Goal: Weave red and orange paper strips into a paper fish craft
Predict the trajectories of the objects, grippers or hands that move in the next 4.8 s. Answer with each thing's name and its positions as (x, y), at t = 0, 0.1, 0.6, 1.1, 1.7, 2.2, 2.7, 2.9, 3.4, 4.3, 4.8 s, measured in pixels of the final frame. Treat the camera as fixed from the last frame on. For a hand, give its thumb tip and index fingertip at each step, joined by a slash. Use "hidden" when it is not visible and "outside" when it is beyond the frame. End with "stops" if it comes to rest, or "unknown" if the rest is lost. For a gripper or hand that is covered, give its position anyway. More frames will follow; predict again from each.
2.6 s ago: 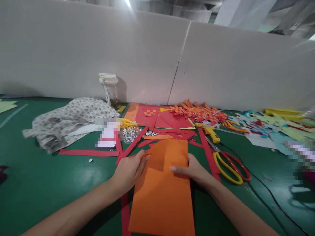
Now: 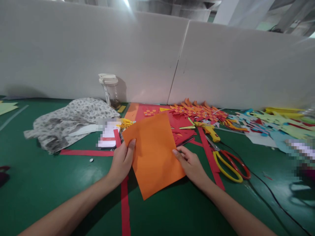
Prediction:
orange paper sheet: (154, 154) (155, 155) (160, 159) (163, 196) (149, 194) (150, 194) (151, 196) stops
left hand: (134, 140)/(138, 141) (135, 141)/(138, 141) (139, 140)/(142, 143) (157, 163)/(162, 170) (159, 167)/(160, 156) (164, 173)/(164, 157) (163, 175)/(166, 159) (163, 175)/(167, 160) stops
right hand: (173, 151)/(174, 157) (174, 150)/(175, 157) (185, 143)/(177, 152) (180, 160)/(183, 166) (171, 157)/(173, 159) (169, 157)/(172, 149) (168, 157)/(170, 153) (169, 157)/(171, 153) stops

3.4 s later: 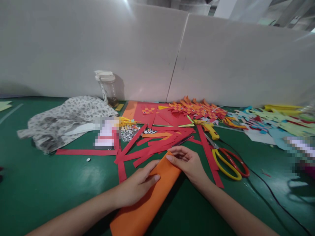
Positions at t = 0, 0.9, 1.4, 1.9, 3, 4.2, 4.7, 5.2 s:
orange paper sheet: (148, 196) (149, 197) (148, 197) (148, 197) (149, 197) (148, 197) (146, 189) (147, 188)
left hand: (162, 175)/(167, 160) (161, 176)/(167, 159) (160, 176)/(166, 160) (160, 177)/(166, 161) (160, 177)/(166, 161) (159, 177)/(167, 158) (154, 164)/(156, 145) unknown
right hand: (167, 157)/(169, 153) (168, 158)/(170, 153) (167, 158)/(170, 153) (168, 157)/(170, 151) (169, 157)/(172, 148) (168, 156)/(173, 149) (172, 152)/(177, 146) (170, 153)/(175, 146)

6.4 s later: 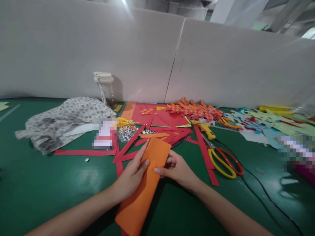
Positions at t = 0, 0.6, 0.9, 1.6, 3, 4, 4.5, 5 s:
orange paper sheet: (146, 184) (154, 173) (159, 171) (163, 176) (159, 163) (160, 151) (161, 151) (155, 142)
left hand: (150, 158)/(148, 141) (150, 154)/(152, 147) (155, 159)/(158, 158) (156, 161)/(159, 165) (150, 155)/(150, 161) (157, 166)/(151, 177) (155, 164)/(150, 175) (151, 158)/(145, 170)
right hand: (156, 171)/(156, 153) (165, 158)/(167, 146) (165, 156)/(167, 145) (164, 158)/(164, 149) (162, 157)/(160, 155) (161, 163)/(162, 153) (162, 161)/(162, 152) (164, 152)/(166, 159)

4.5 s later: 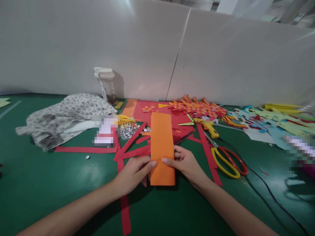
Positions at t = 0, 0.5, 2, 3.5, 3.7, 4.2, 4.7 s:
orange paper sheet: (162, 149) (157, 140) (170, 164) (158, 125) (145, 147) (152, 148) (156, 147)
left hand: (157, 162)/(151, 173) (153, 156)/(146, 168) (162, 178)/(152, 190) (156, 160)/(152, 143) (150, 155)/(147, 138) (151, 160)/(151, 144) (153, 163)/(153, 148)
right hand: (164, 159)/(164, 151) (166, 150)/(168, 158) (179, 142)/(171, 156) (178, 146)/(177, 146) (177, 151)/(169, 152) (170, 158)/(161, 154) (174, 157)/(163, 155)

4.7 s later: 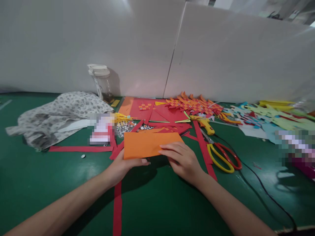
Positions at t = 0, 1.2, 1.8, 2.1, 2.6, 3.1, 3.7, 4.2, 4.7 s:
orange paper sheet: (152, 145) (156, 162) (155, 163) (155, 163) (156, 161) (158, 160) (158, 161) (158, 162) (157, 154)
left hand: (148, 161)/(149, 146) (148, 166)/(154, 155) (152, 169)/(157, 157) (151, 167)/(156, 159) (148, 164)/(155, 157) (147, 164)/(153, 165) (151, 168)/(156, 168) (151, 168)/(155, 168) (147, 154)/(152, 150)
right hand: (170, 154)/(159, 153) (162, 169)/(162, 173) (162, 160)/(161, 162) (162, 159)/(162, 161) (161, 161)/(164, 159) (161, 163)/(165, 163) (162, 165)/(168, 165) (163, 166)/(167, 163) (173, 152)/(164, 152)

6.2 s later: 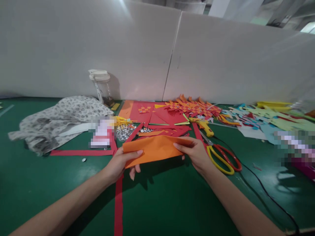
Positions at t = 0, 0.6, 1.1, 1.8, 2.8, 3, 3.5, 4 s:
orange paper sheet: (157, 149) (158, 142) (168, 147) (170, 147) (166, 152) (165, 152) (168, 152) (170, 148)
left hand: (143, 152)/(146, 153) (135, 153)/(128, 153) (143, 150)/(151, 148) (149, 158)/(152, 162) (147, 158)/(149, 157) (147, 158)/(150, 155) (147, 158)/(149, 155) (145, 152)/(145, 148)
right hand: (174, 146)/(174, 140) (183, 153)/(182, 139) (170, 146)/(170, 146) (167, 151)/(166, 150) (169, 146)/(165, 148) (169, 146)/(165, 148) (166, 151)/(167, 151) (170, 147)/(171, 146)

